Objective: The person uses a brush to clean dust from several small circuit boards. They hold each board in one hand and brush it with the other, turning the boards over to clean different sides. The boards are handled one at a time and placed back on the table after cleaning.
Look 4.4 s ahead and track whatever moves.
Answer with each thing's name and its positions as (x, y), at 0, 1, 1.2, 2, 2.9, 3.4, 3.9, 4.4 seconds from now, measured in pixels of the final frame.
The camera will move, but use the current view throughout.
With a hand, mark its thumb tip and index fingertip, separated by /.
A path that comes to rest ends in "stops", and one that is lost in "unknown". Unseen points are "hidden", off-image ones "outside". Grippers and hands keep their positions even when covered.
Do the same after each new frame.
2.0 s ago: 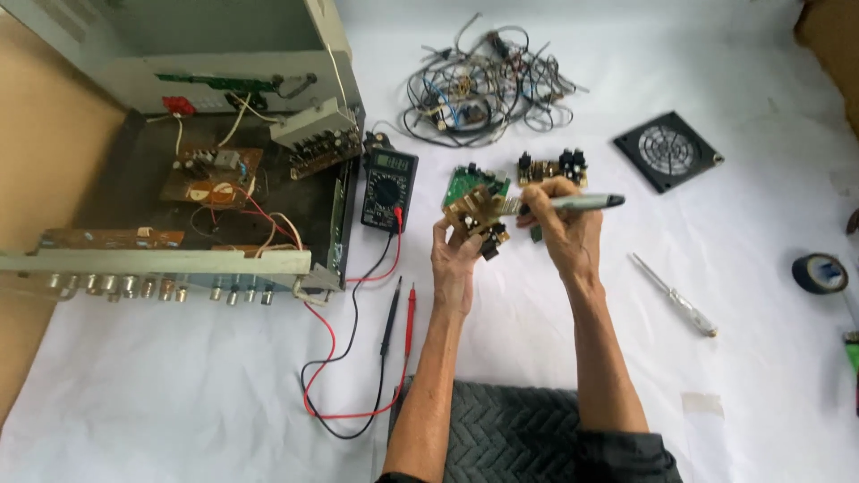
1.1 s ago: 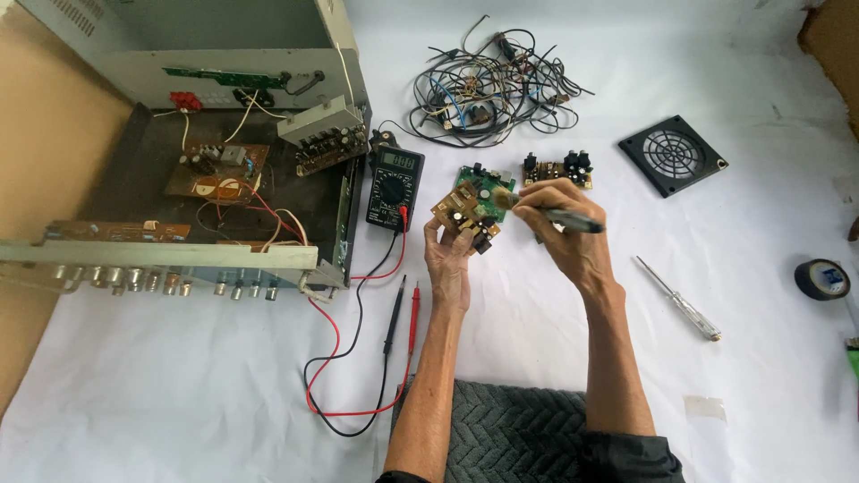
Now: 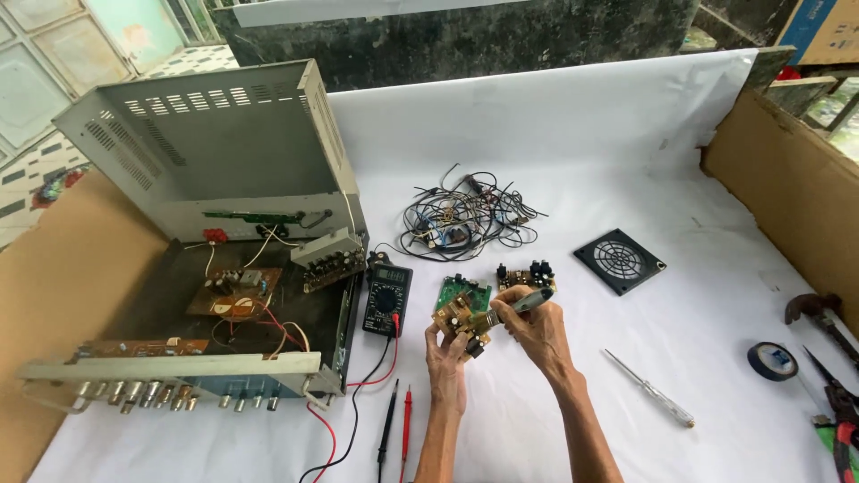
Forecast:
small brown circuit board: (463, 323) (470, 335) (469, 331) (459, 324) (454, 324) (450, 322) stops
right hand: (495, 305)/(495, 308) (488, 307)/(490, 311) (483, 309)/(485, 313) (491, 302)/(490, 303) (511, 291)/(510, 297) (505, 290)/(504, 296) (496, 296)/(497, 305) (501, 300)/(502, 303)

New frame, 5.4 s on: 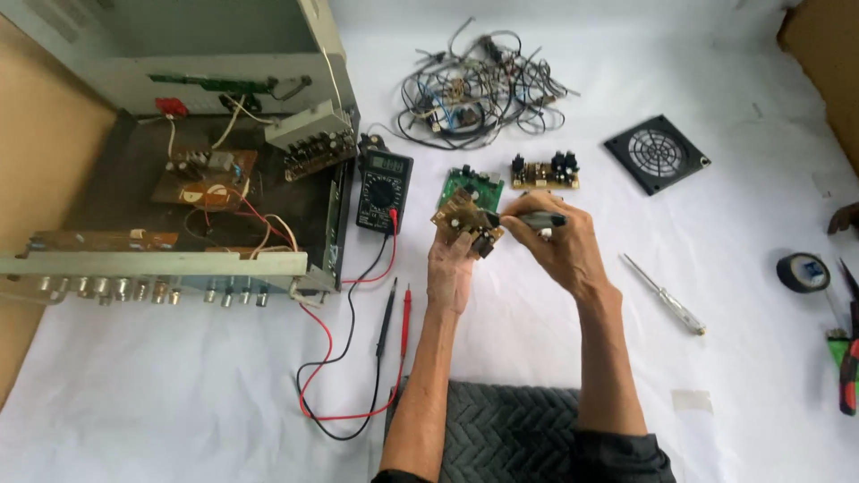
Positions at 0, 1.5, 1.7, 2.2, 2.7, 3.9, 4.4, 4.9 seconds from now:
small brown circuit board: (467, 223) (480, 230) (476, 234) (472, 224) (472, 226) (500, 234) (485, 248) (479, 240)
gray-handled paintbrush: (515, 220) (537, 202) (530, 207) (513, 220) (536, 204) (553, 207) (531, 214) (550, 206)
left hand: (475, 232)/(458, 205) (496, 241)/(485, 221) (496, 243)/(482, 225) (492, 240)/(476, 230) (491, 239)/(479, 226) (507, 249)/(482, 227) (479, 233)/(467, 225) (483, 236)/(467, 226)
right hand: (503, 224)/(506, 216) (526, 199)/(524, 199) (519, 199)/(520, 205) (508, 205)/(508, 221) (533, 189)/(528, 201) (551, 186)/(548, 200) (529, 198)/(528, 210) (542, 192)/(538, 203)

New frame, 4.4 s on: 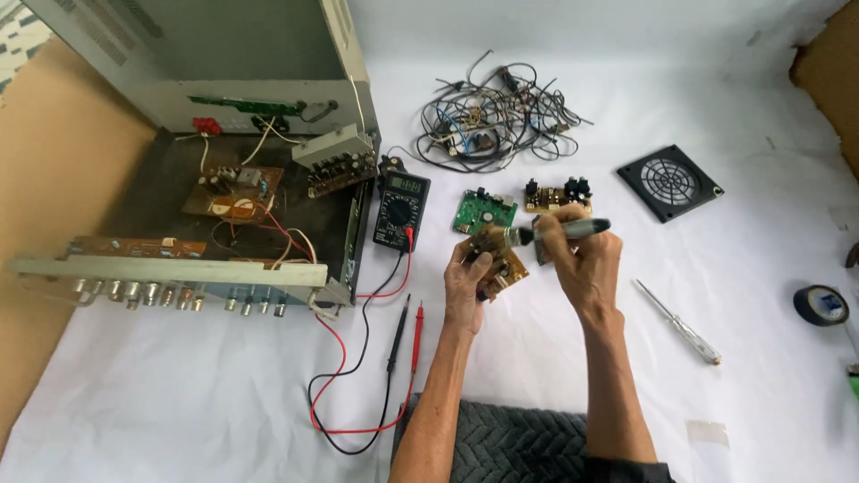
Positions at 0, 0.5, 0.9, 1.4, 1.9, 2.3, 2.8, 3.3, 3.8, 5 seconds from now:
small brown circuit board: (497, 264) (491, 257) (489, 255) (485, 252) (486, 255) (483, 256) (483, 258) (486, 255) (486, 255) (478, 257)
gray-handled paintbrush: (542, 232) (561, 225) (555, 230) (533, 237) (537, 230) (534, 235) (535, 233) (558, 225) (548, 228) (538, 234)
left hand: (491, 249)/(479, 242) (495, 253)/(480, 243) (509, 262)/(490, 240) (506, 260)/(486, 242) (507, 259)/(488, 242) (508, 260)/(489, 245) (506, 258)/(488, 248) (505, 260)/(486, 242) (479, 250)/(467, 243) (472, 245)/(464, 238)
right hand: (541, 216)/(540, 228) (553, 211)/(550, 222) (551, 215)/(551, 225) (527, 227)/(527, 232) (532, 217)/(531, 226) (525, 220)/(525, 229) (525, 220)/(526, 227) (552, 209)/(549, 221) (538, 218)/(538, 224) (528, 223)/(531, 229)

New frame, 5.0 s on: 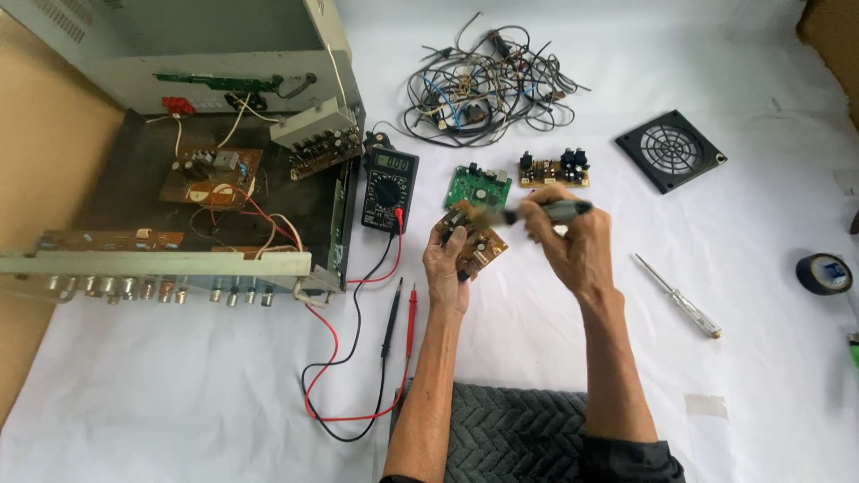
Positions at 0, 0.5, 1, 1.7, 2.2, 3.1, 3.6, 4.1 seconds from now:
small brown circuit board: (470, 239) (465, 239) (461, 236) (469, 236) (471, 229) (468, 224) (449, 222) (457, 220)
gray-handled paintbrush: (532, 213) (535, 209) (533, 214) (527, 219) (538, 210) (530, 212) (549, 204) (534, 202)
left hand: (462, 226)/(455, 219) (456, 224)/(450, 221) (454, 224)/(445, 221) (459, 225)/(445, 219) (467, 228)/(444, 218) (467, 229)/(444, 220) (454, 231)/(420, 226) (457, 228)/(434, 220)
right hand: (520, 203)/(523, 208) (521, 203)/(523, 208) (520, 211)/(520, 219) (518, 208)/(520, 217) (535, 194)/(535, 208) (531, 199)/(527, 211) (547, 186)/(544, 198) (528, 188)/(525, 197)

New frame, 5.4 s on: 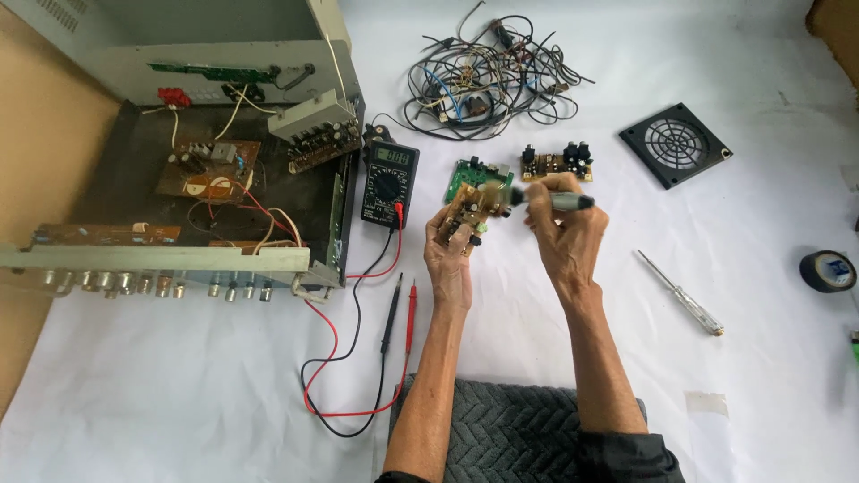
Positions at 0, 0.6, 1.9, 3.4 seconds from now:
small brown circuit board: (472, 213) (475, 212) (482, 218) (487, 226)
gray-handled paintbrush: (534, 197) (556, 187) (548, 198) (542, 204)
left hand: (466, 225)/(449, 209) (461, 224)/(452, 206) (472, 231)/(458, 208) (489, 236)/(475, 213)
right hand: (533, 183)/(530, 194) (569, 171)/(557, 181) (549, 179)/(538, 194) (546, 185)/(533, 198)

